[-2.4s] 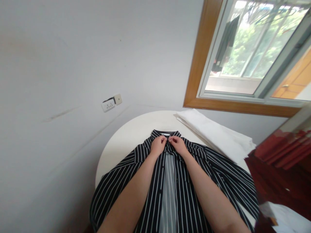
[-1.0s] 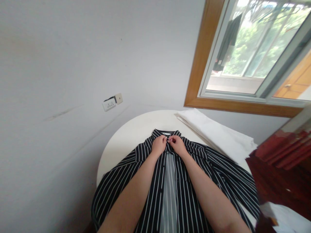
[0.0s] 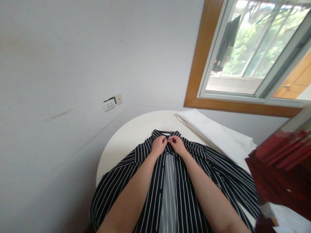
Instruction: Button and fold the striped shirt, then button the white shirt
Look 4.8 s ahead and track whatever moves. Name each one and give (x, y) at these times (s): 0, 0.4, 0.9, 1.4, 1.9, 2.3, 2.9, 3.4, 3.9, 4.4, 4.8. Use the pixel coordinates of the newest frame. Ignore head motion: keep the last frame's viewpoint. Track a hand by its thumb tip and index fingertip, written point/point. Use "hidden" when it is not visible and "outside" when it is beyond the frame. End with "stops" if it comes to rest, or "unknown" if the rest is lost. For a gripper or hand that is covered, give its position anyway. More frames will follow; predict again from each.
black shirt with white stripes: (179, 192) (179, 192) (179, 192) (179, 192) (180, 192) (180, 192) (179, 191) (177, 186) (176, 182) (177, 186) (176, 185)
left hand: (165, 140)/(166, 140) (165, 139)/(167, 140) (166, 141)/(167, 141) (166, 140)/(166, 139) (166, 140)/(166, 139) (166, 140)/(166, 139) (161, 140)/(162, 137) (160, 140)/(161, 135) (160, 137)/(160, 136) (162, 144)/(161, 145) (164, 145)/(162, 145)
right hand: (169, 140)/(168, 140) (170, 140)/(168, 140) (169, 138)/(169, 141) (170, 138)/(169, 141) (171, 140)/(169, 139) (171, 139)/(169, 139) (177, 140)/(177, 138) (174, 138)/(175, 133) (177, 132)/(175, 131) (173, 146)/(174, 143) (174, 143)/(174, 145)

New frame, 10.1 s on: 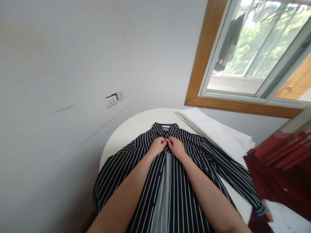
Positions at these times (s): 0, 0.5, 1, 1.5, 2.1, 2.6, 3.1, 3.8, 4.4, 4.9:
black shirt with white stripes: (174, 178) (174, 178) (174, 178) (176, 178) (175, 173) (175, 167) (174, 166) (174, 166) (173, 164) (172, 163)
left hand: (166, 142)/(167, 144) (167, 144)/(167, 144) (163, 140)/(164, 139) (159, 139)/(158, 134) (164, 137)/(156, 129) (160, 132)/(156, 126) (160, 129)/(156, 125) (160, 133)/(155, 125) (158, 128)/(154, 124) (159, 129)/(156, 128)
right hand: (168, 140)/(168, 143) (168, 139)/(169, 144) (170, 140)/(169, 142) (177, 139)/(180, 134) unknown

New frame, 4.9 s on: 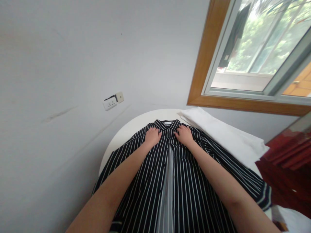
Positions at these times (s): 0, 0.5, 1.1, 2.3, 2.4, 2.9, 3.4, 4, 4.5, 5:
left hand: (162, 132)/(159, 131) (163, 131)/(160, 127) (167, 138)/(166, 138) (169, 145)/(167, 144) (169, 146)/(167, 144) (168, 145)/(167, 146) (168, 142)/(167, 145) stops
right hand: (175, 132)/(176, 130) (172, 137)/(175, 131) (176, 137)/(174, 137) (173, 146)/(171, 144) (174, 146)/(171, 144) (172, 145)/(169, 143) (172, 146)/(169, 144) (173, 144)/(170, 142) (173, 145)/(169, 143) (173, 146)/(169, 144)

